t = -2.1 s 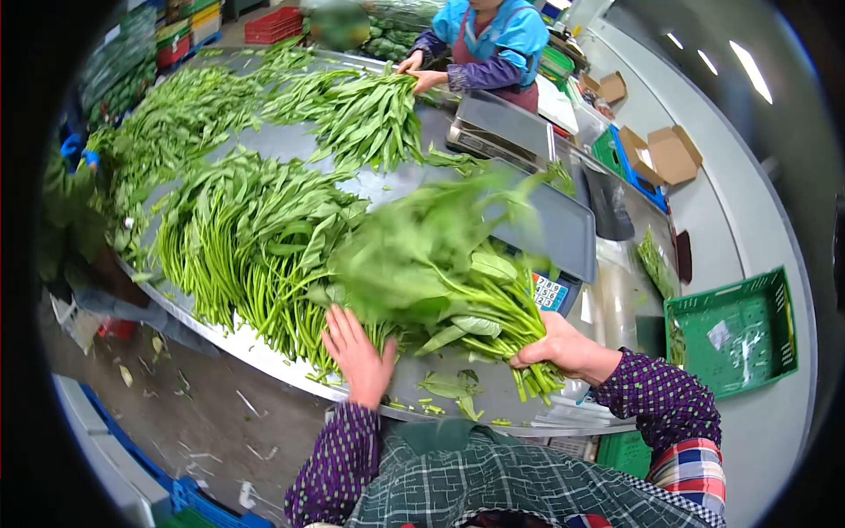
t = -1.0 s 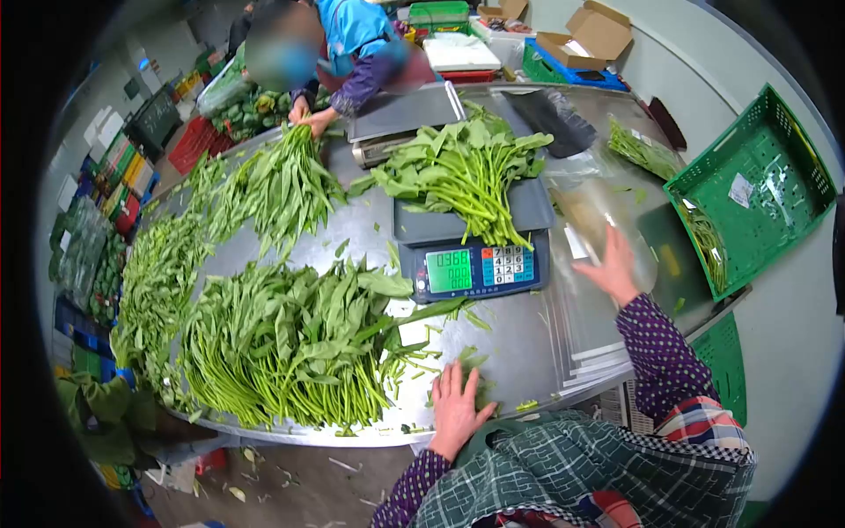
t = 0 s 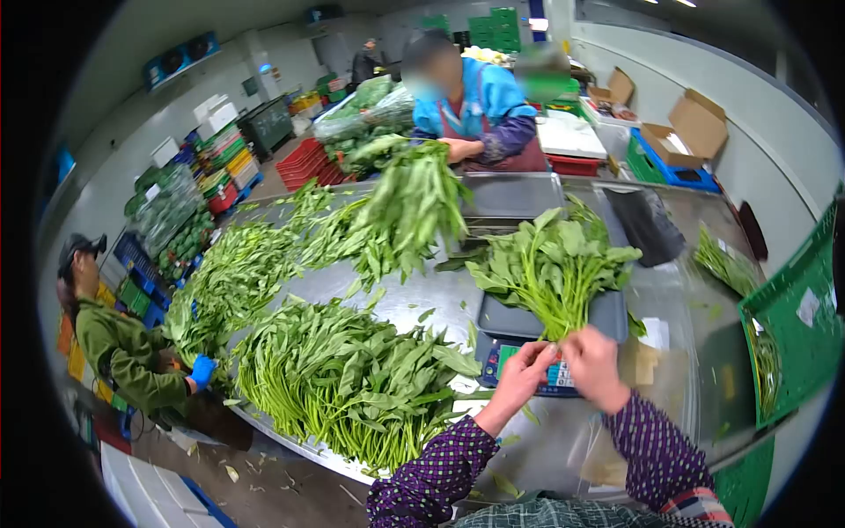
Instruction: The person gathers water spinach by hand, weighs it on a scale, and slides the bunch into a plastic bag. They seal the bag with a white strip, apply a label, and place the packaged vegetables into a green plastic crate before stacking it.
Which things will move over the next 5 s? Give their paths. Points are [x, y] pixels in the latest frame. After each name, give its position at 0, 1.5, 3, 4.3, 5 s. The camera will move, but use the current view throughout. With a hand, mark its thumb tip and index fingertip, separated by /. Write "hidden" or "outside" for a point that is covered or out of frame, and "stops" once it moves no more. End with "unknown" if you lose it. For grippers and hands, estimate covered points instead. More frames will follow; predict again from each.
small water spinach sprig: hidden [477, 427] [473, 444] [517, 372] hidden
left hand: [550, 349]/[552, 353] [484, 467]/[469, 455] [476, 472]/[462, 468] [509, 383]/[502, 379] [558, 299]/[545, 298]
right hand: [563, 346]/[568, 347] [507, 506]/[502, 496] outside/[498, 525] [601, 391]/[603, 389] [592, 352]/[597, 347]

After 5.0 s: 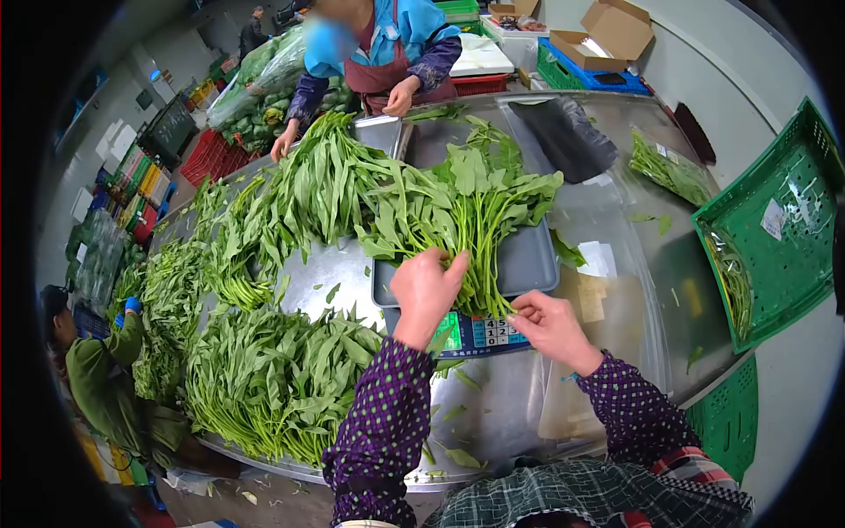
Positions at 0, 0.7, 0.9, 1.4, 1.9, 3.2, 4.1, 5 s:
bunch of water spinach: [469, 218] [469, 218] [469, 218] [469, 218] [469, 218] [467, 232] [590, 362] [604, 364]
left hand: [456, 262]/[440, 262] [446, 256]/[443, 256] [477, 355]/[471, 353] [487, 433]/[476, 428] [416, 401]/[414, 398] [446, 232]/[448, 253] [557, 342]/[574, 328] [597, 356]/[574, 311]
right hand: [514, 319]/[520, 311] [528, 366]/[530, 358] [530, 377]/[530, 373] [526, 400]/[525, 392] [544, 405]/[544, 400] [478, 233]/[482, 251] [621, 327]/[601, 312] [593, 313]/[597, 294]

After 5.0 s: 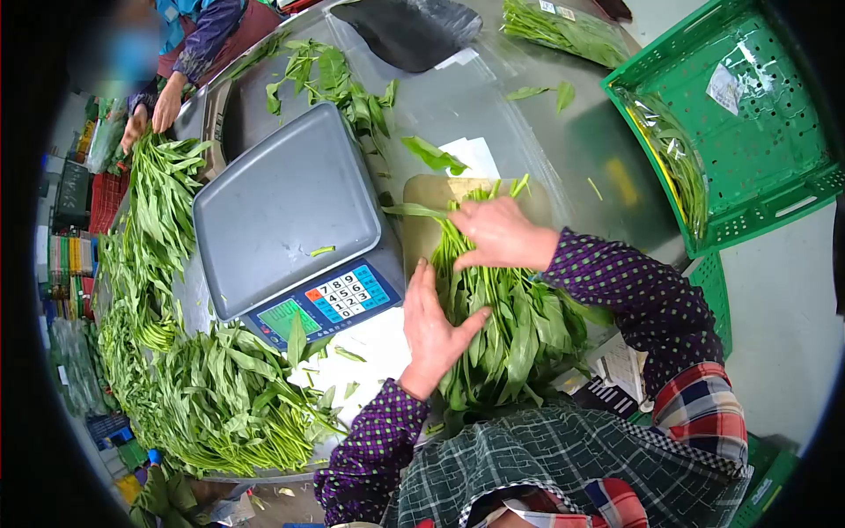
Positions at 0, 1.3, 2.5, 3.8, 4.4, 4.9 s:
bunch of water spinach: [504, 306] [512, 304] [502, 322] [634, 395] [613, 395] [583, 409]
translucent tan plastic sheet: [475, 271] [475, 271] [493, 302] [620, 392] [600, 384] [570, 403]
clear plastic bag: hidden hidden hidden [502, 283] [503, 270] [510, 303]
loose green leaf: [420, 211] [408, 33] [408, 33] [408, 33] [408, 33] hidden
left hand: [481, 310]/[427, 263] [473, 275]/[434, 235] [451, 301]/[442, 289] [516, 331]/[509, 289] [519, 333]/[519, 323] [516, 304]/[509, 301]
right hand: [464, 251]/[465, 222] [457, 193]/[453, 168] [523, 259]/[519, 251] [610, 395]/[649, 342] [588, 397]/[624, 342] [563, 415]/[602, 360]

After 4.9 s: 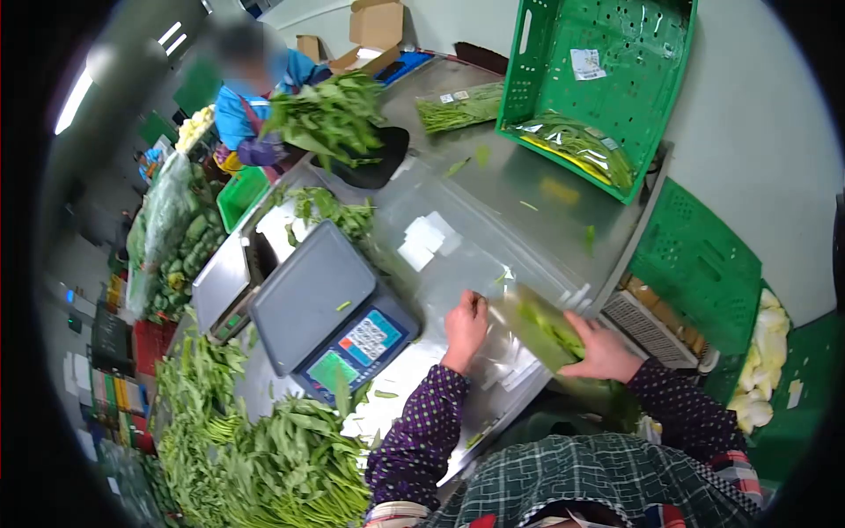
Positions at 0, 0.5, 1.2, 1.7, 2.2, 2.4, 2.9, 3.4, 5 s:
bunch of water spinach: [574, 354] [570, 378] [562, 366] [520, 368] [510, 364] [493, 348] [455, 181] [474, 303] hidden
translucent tan plastic sheet: [554, 350] [546, 370] [536, 366] [499, 372] [499, 359] [499, 328] [457, 178] [487, 324] hidden
clear plastic bag: [475, 297] [494, 282] [504, 291] [469, 296] [466, 305] [476, 324] [443, 216] [469, 340] hidden
left hand: [480, 297]/[477, 298] [479, 297]/[480, 289] [512, 353]/[501, 330] [464, 344]/[456, 342] [456, 373]/[446, 339] [490, 425]/[489, 391] [353, 307]/[276, 223] [383, 368]/[374, 345] unknown
right hand: [566, 372]/[572, 309] [549, 381]/[551, 319] [535, 373]/[553, 315] [483, 338]/[512, 302] [490, 347]/[506, 298] [545, 403]/[539, 352] [517, 128]/[487, 105] [529, 232]/[486, 179] unknown

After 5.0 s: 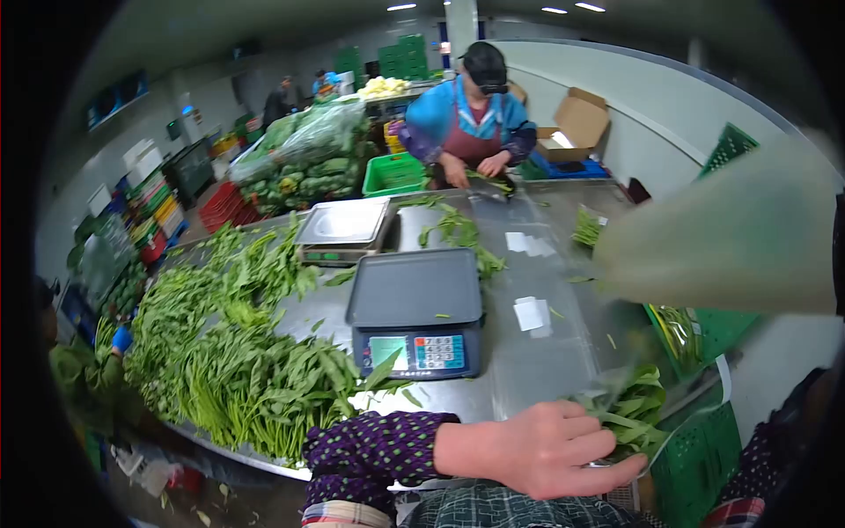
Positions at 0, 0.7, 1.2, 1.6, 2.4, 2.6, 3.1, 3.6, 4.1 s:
bunch of water spinach: hidden [590, 366] [546, 432] [541, 442] [537, 442] [537, 442] [523, 437] [516, 430] [486, 385]
clear plastic bag: hidden [593, 380] [547, 438] [543, 452] [537, 454] [537, 454] [521, 442] [516, 434] [486, 385]

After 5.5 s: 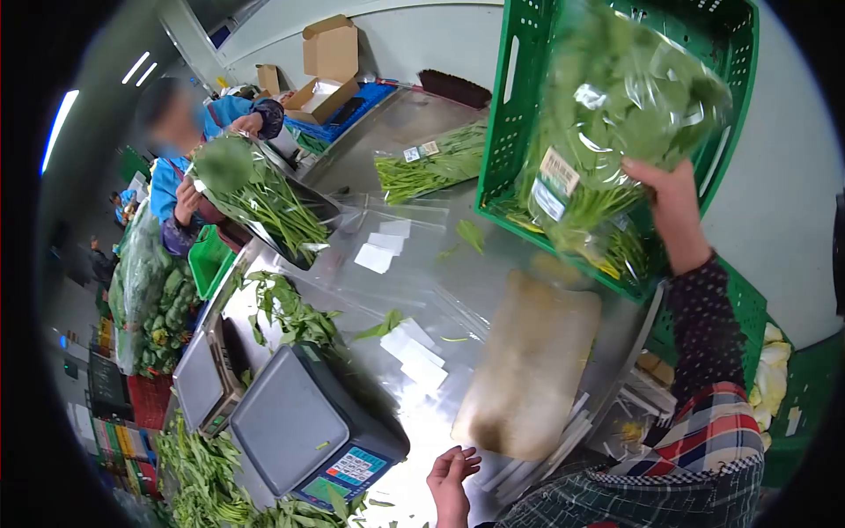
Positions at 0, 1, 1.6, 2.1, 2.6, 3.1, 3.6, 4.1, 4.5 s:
bunch of water spinach: [614, 132] [558, 207] [576, 210] stops
translucent tan plastic sheet: [528, 366] [513, 377] [506, 377] [534, 371] [534, 371] [534, 371] [531, 365] [525, 362] [494, 357]
clear plastic bag: [614, 132] [558, 207] [576, 210] stops
labeled bag of water spinach: [433, 161] [433, 161] [437, 162] [381, 194] [423, 451] [429, 429] [595, 80] [586, 188] [586, 188]
left hand: [458, 456]/[462, 450] [473, 445]/[478, 439] [461, 444]/[466, 440] [422, 418]/[431, 406] [419, 463]/[420, 447] [492, 466]/[472, 441] [505, 466]/[500, 453] [476, 415]/[453, 406] [461, 458]/[458, 448]
right hand: [629, 157]/[631, 135] [579, 215]/[570, 169] [438, 169]/[449, 184] [398, 182]/[393, 175] [453, 408]/[427, 358] [488, 450]/[462, 407] [639, 163]/[625, 130] [582, 311]/[596, 296] [557, 368]/[551, 364]

